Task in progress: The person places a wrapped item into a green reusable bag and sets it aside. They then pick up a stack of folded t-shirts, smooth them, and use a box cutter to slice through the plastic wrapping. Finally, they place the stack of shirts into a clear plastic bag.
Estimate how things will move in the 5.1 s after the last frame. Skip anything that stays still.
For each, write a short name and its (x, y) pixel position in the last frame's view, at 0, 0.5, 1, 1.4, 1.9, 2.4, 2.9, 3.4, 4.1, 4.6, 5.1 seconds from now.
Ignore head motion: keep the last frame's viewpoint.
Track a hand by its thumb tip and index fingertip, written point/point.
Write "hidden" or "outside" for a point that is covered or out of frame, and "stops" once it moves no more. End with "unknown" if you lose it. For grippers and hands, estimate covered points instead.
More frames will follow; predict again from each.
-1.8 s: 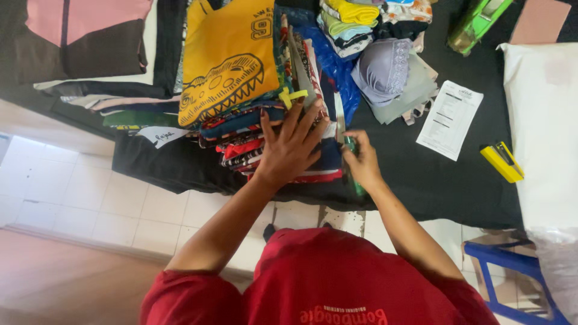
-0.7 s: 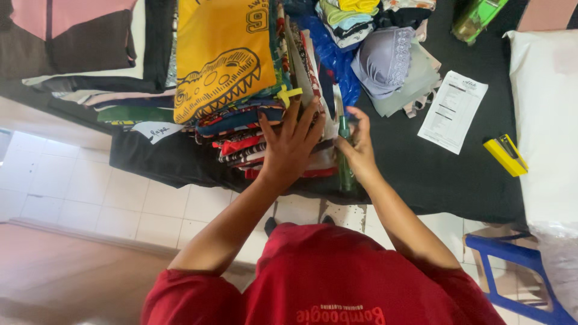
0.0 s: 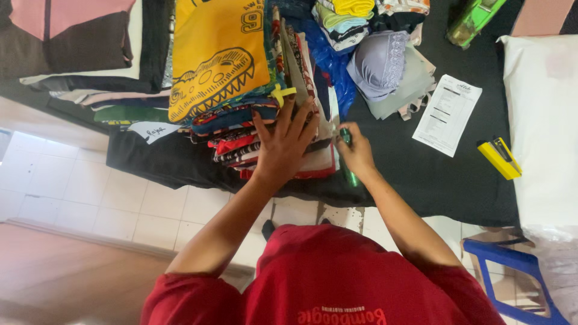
green box cutter: (349, 159) (340, 161) (353, 184) (350, 135) (355, 160) (362, 167) (361, 110) (400, 68) outside (309, 60) (338, 194)
stack of folded t-shirts with yellow top: (233, 76) (233, 79) (233, 77) (233, 75) (236, 73) (251, 82) (243, 66) (322, 103) (324, 90) (285, 78) (290, 93)
left hand: (312, 138)/(314, 115) (311, 142)/(317, 117) (316, 155)/(318, 119) (314, 156)/(317, 121) (314, 150)/(319, 124) (327, 158)/(331, 137) (285, 192)/(283, 160) (321, 162)/(317, 95) (354, 139)/(348, 89) (327, 200)/(334, 186) (307, 106)/(318, 81)
right hand: (337, 141)/(339, 127) (329, 146)/(332, 123) (345, 159)/(339, 152) (342, 116)/(344, 108) (343, 134)/(341, 124) (357, 139)/(356, 130) (345, 80)/(344, 73) (380, 26)/(375, 19) (277, 4)/outside (242, 89)/(250, 81) (332, 174)/(335, 154)

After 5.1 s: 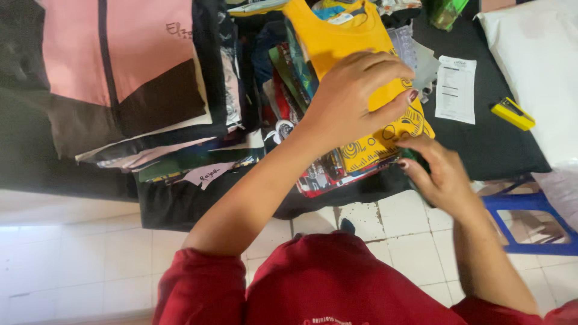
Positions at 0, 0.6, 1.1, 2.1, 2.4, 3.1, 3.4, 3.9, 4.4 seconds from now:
green box cutter: (415, 176) (381, 197) (408, 187) (353, 44) (311, 36) (413, 155) (430, 159) (444, 163) (428, 87)
stack of folded t-shirts with yellow top: (357, 95) (334, 101) (317, 114) (315, 99) (325, 95) (324, 102) (319, 101) (291, 113) (291, 113)
left hand: (399, 99)/(400, 75) (368, 104)/(367, 67) (348, 131)/(348, 91) (326, 132)/(286, 95) (317, 149)/(282, 112) (328, 180)/(326, 150) (326, 160)/(326, 145) (457, 204)/(467, 183) (436, 158)/(430, 139)
right hand: (400, 160)/(400, 141) (377, 188)/(382, 181) (413, 166)/(414, 159) (344, 54)/(331, 47) (306, 54)/(296, 48) (395, 162)/(387, 124) (403, 172)/(411, 128) (416, 151)/(411, 127) (421, 76)/(426, 57)

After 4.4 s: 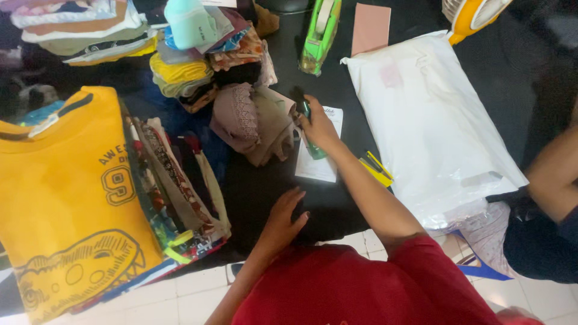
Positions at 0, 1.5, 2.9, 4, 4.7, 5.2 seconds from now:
green box cutter: (309, 131) (280, 91) (286, 92) stops
large white plastic bag: (432, 126) (432, 126) (432, 126) (414, 131) (410, 128) (412, 117)
left hand: (307, 215)/(304, 193) (326, 203)/(317, 172) (311, 178)/(304, 161) (301, 207)/(298, 187) (343, 209)/(333, 179) (394, 123)/(393, 121)
right hand: (301, 120)/(307, 99) (284, 99)/(280, 86) (398, 234)/(418, 201) (390, 228)/(389, 220) (435, 181)/(441, 164) (393, 210)/(395, 201)

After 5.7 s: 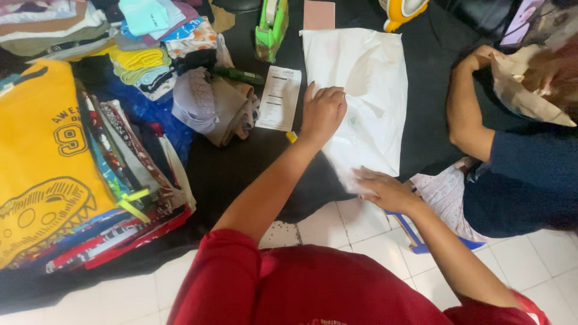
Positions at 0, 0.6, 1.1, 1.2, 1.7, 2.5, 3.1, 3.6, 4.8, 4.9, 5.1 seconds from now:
thin crinkled clear plastic bag: hidden hidden hidden hidden (353, 180) (316, 210) (289, 242) (261, 281) (370, 166) (368, 154) (367, 159)
left hand: (342, 98)/(343, 96) (339, 113)/(341, 107) (336, 123)/(337, 116) (336, 123)/(337, 117) (339, 129)/(340, 121) (288, 214)/(291, 209) (168, 269)/(173, 264) (200, 310)/(159, 288) (349, 207)/(354, 174) (355, 194)/(371, 166) (356, 178)/(363, 149)
right hand: (363, 194)/(355, 179) (366, 150)/(374, 132) (347, 193)/(356, 154) (348, 185)/(358, 153) (345, 219)/(339, 214) (314, 250)/(307, 241) (364, 209)/(364, 211) (335, 259)/(329, 259) (373, 142)/(368, 134) (374, 119)/(366, 114) (390, 125)/(381, 121)

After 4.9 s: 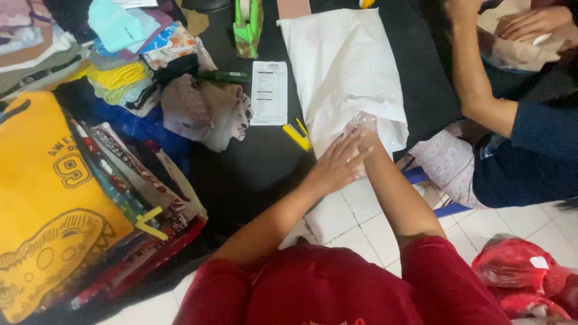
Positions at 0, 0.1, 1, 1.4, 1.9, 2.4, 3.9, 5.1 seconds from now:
large white plastic bag: (345, 79) (344, 78) (340, 70) (340, 69) (341, 64) (340, 62) (334, 72) (334, 72)
flat pack of clear plastic bags: hidden hidden (359, 135) (359, 135) (357, 124) (366, 159) (352, 139) (279, 154)
left hand: (356, 172)/(367, 142) (353, 157)/(355, 127) (355, 128)/(345, 91) (336, 107)/(337, 86) (326, 93)/(329, 76) (324, 94)/(330, 77) (252, 157)/(255, 154) (208, 174)/(208, 171)
right hand: (361, 96)/(351, 92) (377, 99)/(367, 97) (379, 96)/(367, 86) (370, 118)/(370, 110) (353, 150)/(343, 128) (379, 199)/(362, 184) (427, 105)/(422, 109) (311, 109)/(309, 111)

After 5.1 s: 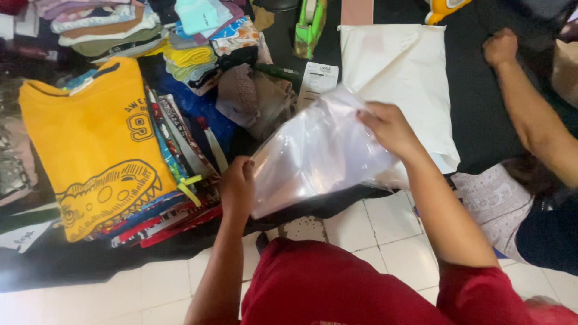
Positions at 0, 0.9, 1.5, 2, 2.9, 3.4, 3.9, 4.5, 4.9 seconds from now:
large white plastic bag: (402, 90) (399, 94) (406, 83) (402, 75) (408, 74) (406, 77) (404, 77) (401, 80) (403, 83)
flat pack of clear plastic bags: (318, 153) (297, 143) stops
pack of plastic bags with small logo: hidden hidden hidden (389, 124) (394, 133) (381, 142) (410, 131) (377, 144) (381, 147)
left hand: (247, 160)/(248, 157) (373, 178)/(371, 129) (374, 95)/(381, 77) (357, 90)/(365, 71) (383, 55)/(387, 35) (380, 63)/(385, 44) (365, 57)/(373, 44) (353, 87)/(357, 73) (351, 90)/(361, 74)
right hand: (358, 116)/(356, 118) (417, 157)/(412, 147) (394, 144)/(394, 120) (401, 140)/(396, 130) (422, 175)/(416, 165) (375, 195)/(376, 166) (453, 142)/(459, 140) (390, 167)/(386, 163) (362, 205)/(371, 164)

